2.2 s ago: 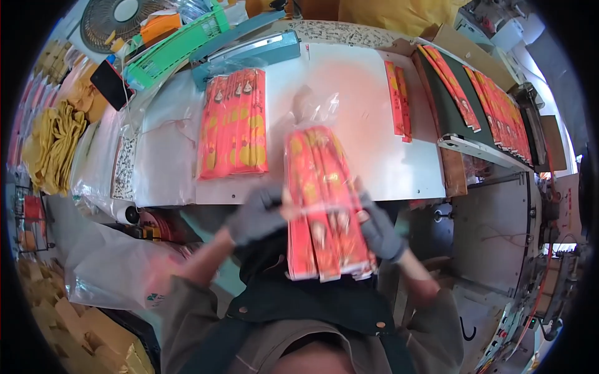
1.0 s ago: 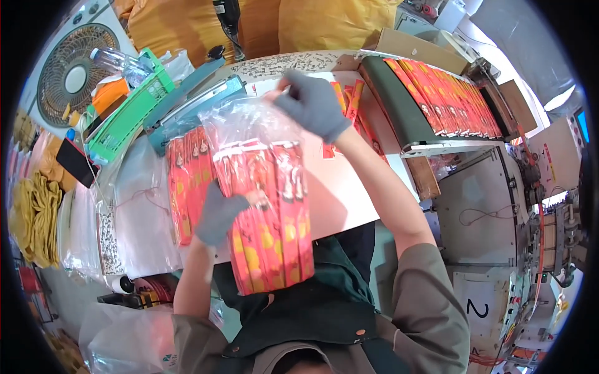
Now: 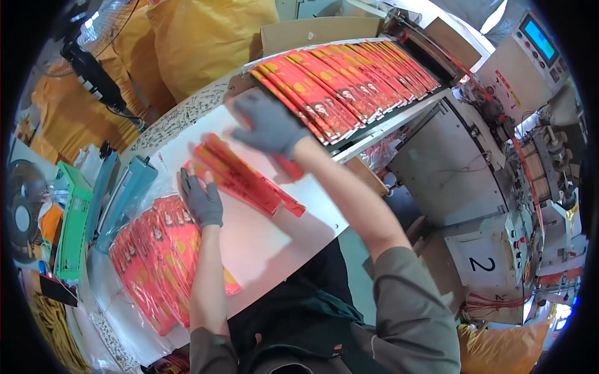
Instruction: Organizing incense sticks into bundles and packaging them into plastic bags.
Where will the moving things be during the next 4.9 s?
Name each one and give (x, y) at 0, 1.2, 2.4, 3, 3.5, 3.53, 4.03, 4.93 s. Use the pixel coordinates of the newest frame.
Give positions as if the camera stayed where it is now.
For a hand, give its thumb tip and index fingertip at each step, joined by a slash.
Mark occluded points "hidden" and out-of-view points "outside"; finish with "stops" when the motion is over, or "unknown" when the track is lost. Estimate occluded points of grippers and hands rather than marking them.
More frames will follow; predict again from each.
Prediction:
bundle of red incense packets: (342, 84) (241, 127) (216, 243) (226, 357) outside outside outside (262, 306)
small clear plastic bag: hidden hidden hidden hidden (135, 324) (135, 322) (153, 308) (253, 254)
left hand: (207, 176)/(189, 167) (220, 166)/(197, 154) (273, 284)/(237, 238) (273, 309)/(233, 256) (140, 330)/(136, 325) (138, 335)/(135, 333) (169, 315)/(172, 313) (283, 337)/(274, 335)
right hand: (236, 126)/(241, 101) (258, 113)/(278, 96) (272, 295)/(261, 237) (259, 314)/(235, 268) (203, 299)/(200, 299) (202, 300)/(198, 301) (191, 303)/(184, 293) (310, 276)/(297, 272)

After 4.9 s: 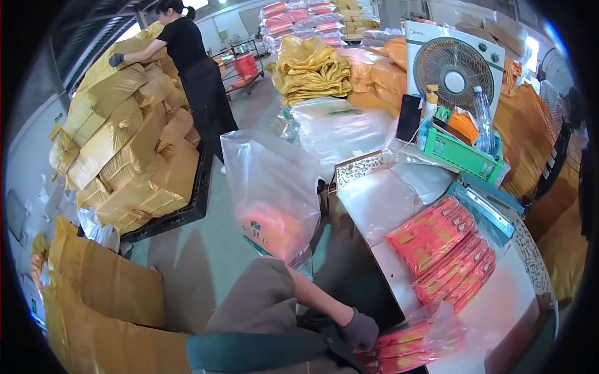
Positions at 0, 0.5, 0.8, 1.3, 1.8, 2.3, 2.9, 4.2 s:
clear bag of red incense packets: (456, 273) (456, 273) (456, 273) (456, 273) (456, 273) (456, 273) (458, 281) (477, 235)
bundle of red incense packets: (407, 348) (514, 316) (506, 333) (473, 294) (466, 260) (469, 256) (428, 243) (425, 226)
small clear plastic bag: (431, 337) (519, 314) (514, 332) (482, 285) (469, 256) (471, 251) (431, 241) (427, 225)
teal heat sealer arm: (491, 192) (491, 192) (491, 192) (491, 192) (486, 201) (483, 203) (489, 197) (482, 197)
left hand: (354, 353)/(358, 345) (552, 280)/(552, 267) (528, 305)/(538, 296) (485, 289)/(493, 275) (474, 225)/(474, 228) (479, 223)/(481, 226) (443, 221)/(448, 201) (481, 234)/(483, 230)

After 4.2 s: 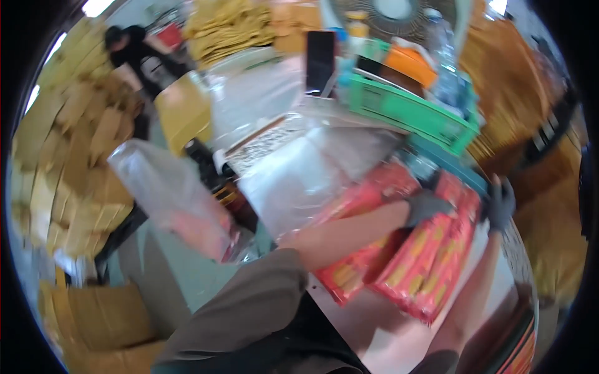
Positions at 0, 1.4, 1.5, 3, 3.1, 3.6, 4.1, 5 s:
clear bag of red incense packets: (431, 248) (318, 321) (308, 322) (123, 240) (123, 240) (130, 238) hidden hidden
bundle of red incense packets: (363, 210) (316, 272) (310, 272) hidden hidden hidden hidden hidden
small clear plastic bag: (365, 208) (319, 270) (313, 269) hidden hidden hidden hidden hidden
large translucent bag with green print: (178, 201) (178, 201) (178, 201) (190, 205) (184, 203) (181, 201) (187, 201) (187, 201)
teal heat sealer arm: (447, 163) (460, 164) stops
left hand: (444, 223)/(448, 213) (372, 261)/(378, 260) (358, 253)/(363, 247) (124, 194)/(122, 175) (127, 192)/(122, 173) (105, 193)/(107, 176) (162, 147)/(149, 122) (364, 320)/(369, 314)
right hand: (491, 180)/(491, 180) (397, 308)/(386, 272) (392, 303)/(380, 267) (192, 229)/(199, 215) (167, 233)/(176, 218) (180, 176)/(184, 171) (415, 264)/(422, 242) (463, 302)/(461, 291)

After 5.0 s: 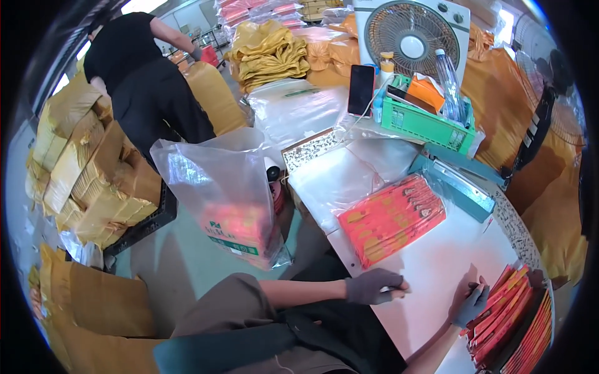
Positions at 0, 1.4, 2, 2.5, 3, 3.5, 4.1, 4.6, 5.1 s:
bundle of red incense packets: (505, 318) (505, 318) (503, 314) (496, 314) (490, 312) (374, 328) (456, 287) (359, 325) (353, 312)
left hand: (397, 295)/(400, 291) (405, 309)/(403, 306) (429, 277)/(438, 267) (479, 285)/(485, 263) (494, 291)/(496, 254) (377, 331)/(395, 309) (433, 313)/(464, 220) (392, 307)/(400, 264) (324, 176)/(323, 182)
right hand: (480, 286)/(478, 278) (484, 290)/(486, 281) (515, 315)/(522, 307) (510, 317)/(525, 313) (507, 317)/(515, 303) (382, 347)/(403, 328) (436, 323)/(508, 267) (402, 289)/(399, 284) (388, 272)/(384, 273)

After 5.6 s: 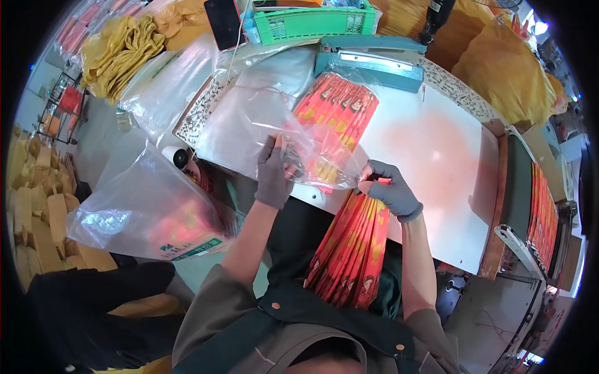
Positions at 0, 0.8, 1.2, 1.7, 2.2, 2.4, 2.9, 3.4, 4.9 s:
clear bag of red incense packets: (332, 122) (332, 122) (332, 122) (332, 122) (332, 122) (332, 122) (332, 122) (324, 180) hidden
bundle of red incense packets: (351, 248) (362, 226) (444, 156) (392, 145) (374, 110) (372, 109) (362, 117) (342, 174) (158, 223)
small clear plastic bag: (314, 154) (374, 191) (474, 159) (404, 113) (377, 89) (375, 83) (361, 97) (332, 165) (145, 232)
teal heat sealer arm: (373, 43) (373, 43) (373, 43) (373, 43) (368, 52) (364, 56) (368, 51) (374, 44) (374, 44)
left hand: (295, 145)/(297, 145) (335, 252)/(329, 253) (441, 84)/(443, 70) (405, 145)/(402, 113) (366, 76)/(366, 82) (364, 76)/(364, 83) (352, 60)/(354, 72) (333, 129)/(331, 123) (83, 230)/(75, 208)
right hand: (357, 188)/(354, 186) (388, 257)/(388, 236) (516, 155)/(519, 152) (410, 52)/(415, 47) (412, 36)/(418, 38) (408, 48)/(414, 51) (406, 60)/(418, 42) (375, 163)/(367, 153) (129, 200)/(123, 183)

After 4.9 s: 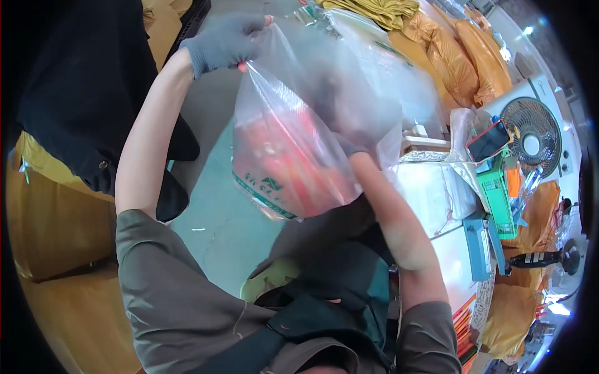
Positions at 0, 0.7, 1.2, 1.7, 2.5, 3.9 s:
bundle of red incense packets: (465, 332) (465, 332) (465, 332) (448, 346) (442, 336) (403, 333)
large translucent bag with green print: (304, 131) (304, 157) (314, 136) stops
left hand: (247, 54)/(261, 26) (286, 107)/(307, 66) (253, 332)/(302, 313) (445, 320)/(445, 312) (443, 336)/(444, 325) (416, 293)/(430, 278)
right hand: (303, 108)/(315, 89) (268, 161)/(280, 150) (457, 208)/(455, 191) (457, 365)/(461, 373) (444, 342)/(443, 338) (432, 312)/(428, 309)

